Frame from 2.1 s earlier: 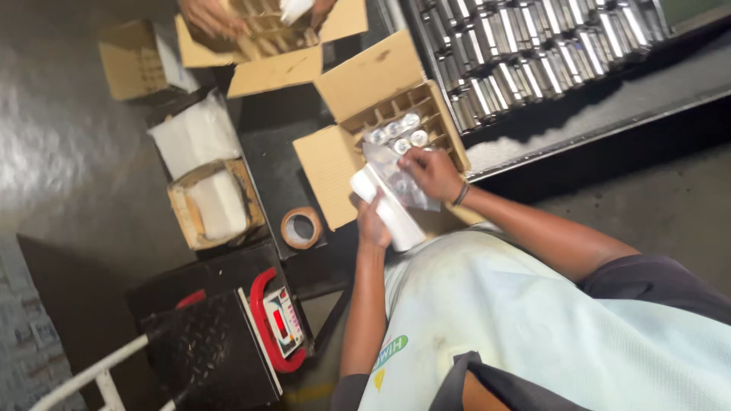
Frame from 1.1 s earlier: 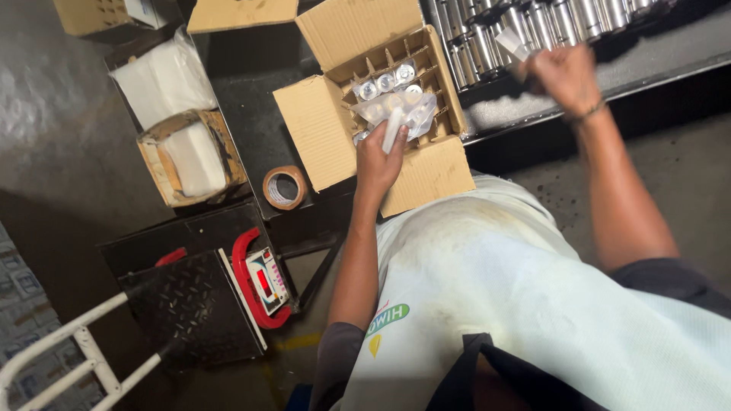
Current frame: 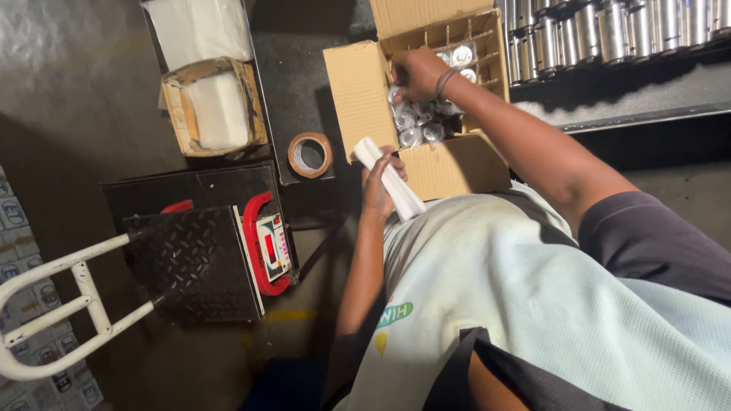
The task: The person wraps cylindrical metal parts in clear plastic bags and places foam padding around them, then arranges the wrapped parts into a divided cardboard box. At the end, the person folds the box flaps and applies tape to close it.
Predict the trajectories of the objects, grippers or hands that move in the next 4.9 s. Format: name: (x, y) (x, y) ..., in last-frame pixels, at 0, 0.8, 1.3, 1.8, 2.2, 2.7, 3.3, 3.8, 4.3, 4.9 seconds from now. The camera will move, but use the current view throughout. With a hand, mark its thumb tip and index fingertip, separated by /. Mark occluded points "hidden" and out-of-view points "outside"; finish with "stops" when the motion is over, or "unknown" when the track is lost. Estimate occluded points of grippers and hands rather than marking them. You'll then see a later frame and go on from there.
folded bundle of white plastic bags: (388, 179) (428, 146) (430, 160) (412, 130) (437, 126) (412, 137) (378, 178) (404, 150) (419, 136) (421, 114)
steel cylinder: hidden hidden hidden hidden (488, 123) (446, 123) (392, 72) stops
clear plastic bag: hidden (456, 134) (461, 142) (446, 120) (461, 90) (443, 123) (393, 71) (398, 67) stops
clear plastic bag: hidden hidden hidden hidden hidden hidden hidden hidden (463, 121) (459, 85)
left hand: (388, 152)/(394, 150) (447, 134)/(443, 131) (445, 140)/(434, 142) (426, 124)/(413, 134) (447, 126)/(446, 120) (409, 106)/(416, 108) (372, 146)/(373, 151) (393, 130)/(396, 115) (443, 130)/(437, 132) (443, 111)/(438, 107)
right hand: (395, 100)/(393, 82) (465, 139)/(457, 110) (465, 143)/(459, 112) (558, 70)/(600, 40) (521, 109)/(496, 116) (448, 108)/(439, 103) (382, 87)/(378, 71) (418, 120)/(418, 116) (467, 137)/(467, 97) (540, 95)/(521, 112)

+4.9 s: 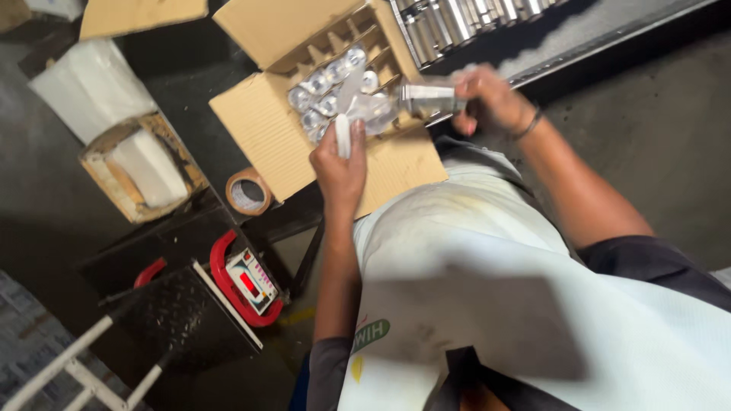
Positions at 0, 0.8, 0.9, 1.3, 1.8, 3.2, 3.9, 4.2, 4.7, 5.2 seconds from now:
folded bundle of white plastic bags: (343, 136) (327, 197) (330, 197) (333, 170) (320, 127) (340, 174) (352, 131) (330, 127) (338, 142) (343, 174)
steel cylinder: (432, 98) (336, 102) hidden hidden hidden (284, 73) stops
steel cylinder: hidden hidden hidden hidden hidden hidden hidden (470, 5) (367, 115) (323, 44)
clear plastic bag: (365, 105) (320, 104) hidden hidden hidden (282, 73) (282, 73) (282, 73) hidden hidden
clear plastic bag: hidden hidden hidden hidden (351, 100) (299, 57) (299, 57) (299, 57) (299, 57) hidden
clear plastic bag: hidden hidden hidden hidden hidden hidden (378, 128) (355, 111) (370, 121) (322, 44)
left hand: (362, 128)/(357, 124) (307, 170)/(317, 173) (313, 173)/(319, 172) (323, 159)/(320, 144) (341, 129)/(334, 130) (330, 156)/(338, 145) (371, 123)/(368, 124) (344, 119)/(342, 126) (332, 111)/(340, 111) (337, 151)/(342, 141)
right hand: (455, 81)/(445, 100) (360, 132)/(356, 103) unknown

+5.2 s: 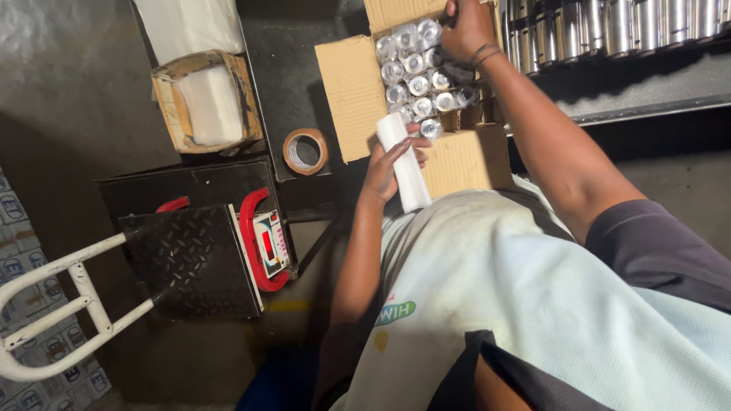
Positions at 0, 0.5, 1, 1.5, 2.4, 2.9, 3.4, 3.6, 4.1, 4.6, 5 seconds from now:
folded bundle of white plastic bags: (403, 162) (401, 142) (411, 114) (447, 125) (434, 148) (418, 117) (422, 110) (429, 123) (427, 140) (421, 166) (415, 155)
steel cylinder: hidden hidden (606, 37) (557, 59) (468, 98) stops
steel cylinder: hidden hidden hidden hidden hidden hidden (511, 94) (468, 133) (471, 137) (471, 119) (471, 119)
clear plastic bag: hidden (451, 122) (441, 107) (454, 120) (468, 98) hidden hidden hidden hidden hidden hidden
clear plastic bag: hidden hidden hidden hidden (435, 107) (448, 107) (446, 109) (450, 102) (471, 143) (470, 120) (470, 120)
left hand: (406, 138)/(411, 131) (419, 109)/(420, 107) (427, 114)/(419, 111) (457, 123)/(463, 122) (422, 118)/(430, 109) (438, 120)/(428, 119) (437, 105)/(432, 110) (439, 117)/(434, 114) (438, 114)/(445, 121) (428, 142)/(435, 140) (429, 135)/(430, 125)
right hand: (435, 26)/(439, 9) (455, 109)/(458, 104) (560, 62)/(591, 50) (475, 124)/(469, 100) (456, 122)/(459, 116) (496, 108)/(513, 74) (540, 82)/(517, 97) (492, 127)/(491, 136) (487, 135)/(473, 120) (474, 145)/(478, 103) (476, 125)/(483, 111)

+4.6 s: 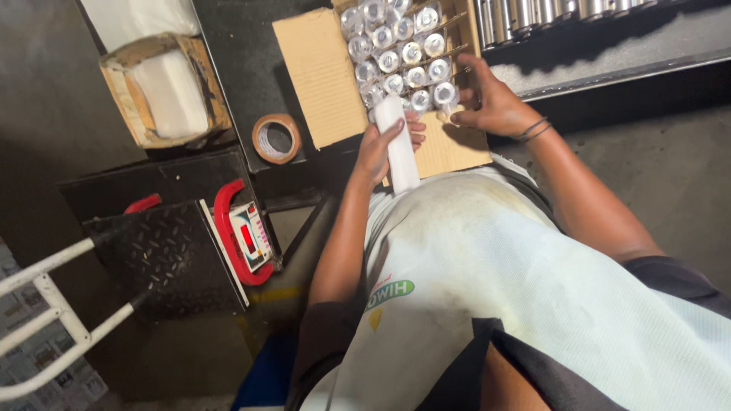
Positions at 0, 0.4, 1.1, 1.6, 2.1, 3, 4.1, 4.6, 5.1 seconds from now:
folded bundle of white plastic bags: (397, 144) (389, 134) (412, 95) (408, 86) (402, 95) (391, 135) (377, 85) (397, 102) (400, 136)
steel cylinder: hidden hidden hidden (486, 38) (494, 33) outside stops
steel cylinder: hidden hidden hidden hidden hidden hidden hidden (436, 82) (461, 94)
clear plastic bag: hidden hidden (447, 90) (427, 72) (429, 75) outside outside hidden hidden
clear plastic bag: hidden hidden hidden hidden hidden hidden (405, 71) (438, 89) (461, 94)
left hand: (403, 119)/(409, 116) (402, 112)/(403, 100) (427, 98)/(423, 95) (425, 83)/(418, 93) (420, 87)/(414, 98) (393, 114)/(397, 107) (391, 81)/(388, 83) (412, 72)/(418, 75) (408, 114)/(414, 103)
right hand: (449, 119)/(451, 75) (450, 98)/(457, 82) (470, 98)/(478, 57) (521, 28)/(530, 19) (491, 43)/(486, 57) (421, 13)/outside outside (450, 82)/(443, 67) (465, 104)/(465, 68)

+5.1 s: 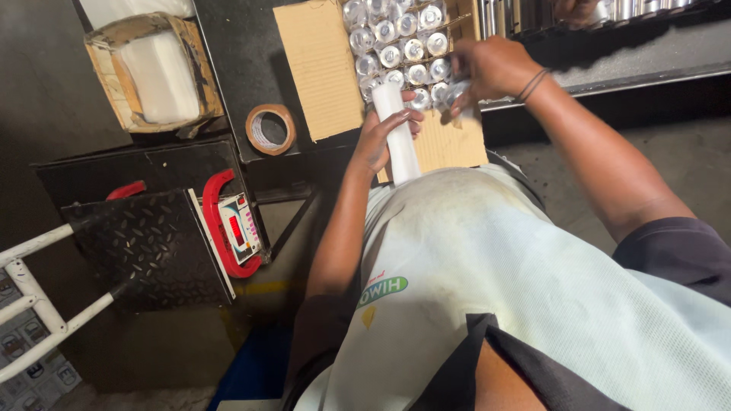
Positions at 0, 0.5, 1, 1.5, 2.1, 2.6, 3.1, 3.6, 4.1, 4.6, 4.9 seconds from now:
folded bundle of white plastic bags: (396, 132) (392, 137) (389, 129) (426, 90) (430, 83) (431, 79) (417, 85) (394, 125) (415, 85) (401, 84) (423, 95)
steel cylinder: (459, 94) (468, 88) (458, 91) (493, 72) (502, 57) (507, 52) (490, 65) (468, 87) stops
steel cylinder: hidden hidden hidden hidden hidden hidden hidden hidden hidden (568, 13) (450, 96)
clear plastic bag: (459, 94) (468, 88) (458, 90) (493, 72) (502, 57) (507, 52) (490, 64) (467, 87) (466, 91) (466, 91) hidden
clear plastic bag: hidden hidden hidden hidden hidden hidden hidden hidden (430, 91) (426, 75) (430, 73)
left hand: (405, 111)/(412, 100) (400, 115)/(408, 106) (415, 109)/(410, 109) (462, 84)/(446, 45) (452, 72)/(453, 18) (447, 74)/(457, 19) (449, 86)/(429, 31) (406, 114)/(409, 97) (428, 92)/(422, 87) (418, 86)/(412, 97) (432, 92)/(436, 86)
right hand: (463, 104)/(465, 67) (470, 108)/(451, 95) (456, 103)/(458, 88) (510, 58)/(509, 55) (518, 40)/(514, 43) (526, 37)/(515, 33) (512, 52)/(501, 47) (470, 91)/(459, 53) (454, 108)/(461, 77) (554, 24)/(572, 19) (470, 107)/(471, 91)

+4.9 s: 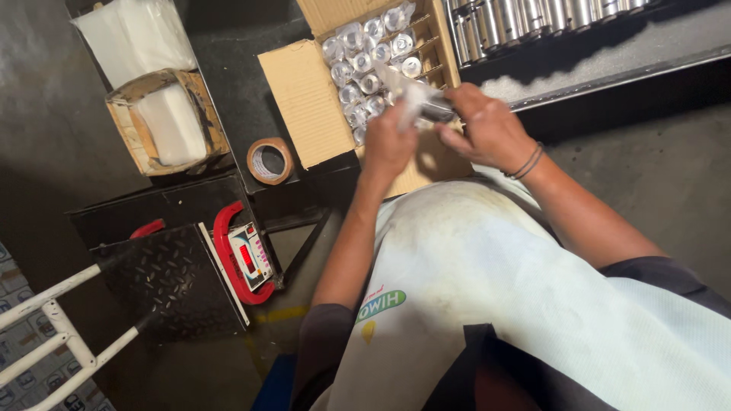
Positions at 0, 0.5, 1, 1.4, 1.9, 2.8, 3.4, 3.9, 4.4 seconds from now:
folded bundle of white plastic bags: (407, 113) (388, 145) (392, 130) (410, 102) (389, 105) (392, 151) (381, 114) (375, 106) (404, 108)
steel cylinder: (435, 111) (443, 82) stops
steel cylinder: hidden hidden hidden hidden (492, 17) (436, 48) (437, 57) stops
clear plastic bag: (411, 91) (443, 83) (445, 81) hidden hidden hidden hidden hidden hidden
clear plastic bag: hidden hidden hidden (422, 101) (419, 99) (436, 48) (437, 57) stops
clear plastic bag: hidden hidden hidden hidden hidden hidden (427, 104) (404, 92) (412, 83)
left hand: (414, 110)/(419, 103) (393, 117)/(397, 121) (388, 114)/(392, 98) (420, 104)/(415, 106) (406, 100)/(397, 100) (397, 120)/(401, 116) (393, 93)/(394, 92) (388, 103)/(380, 109) (405, 108)/(409, 95)
right hand: (456, 119)/(455, 103) (443, 102)/(444, 74) (407, 122)/(416, 100) (425, 122)/(416, 89) (481, 36)/(496, 49) (436, 54)/(431, 35) (437, 87)/(441, 89) (481, 61)/(508, 38) (456, 108)/(457, 90)

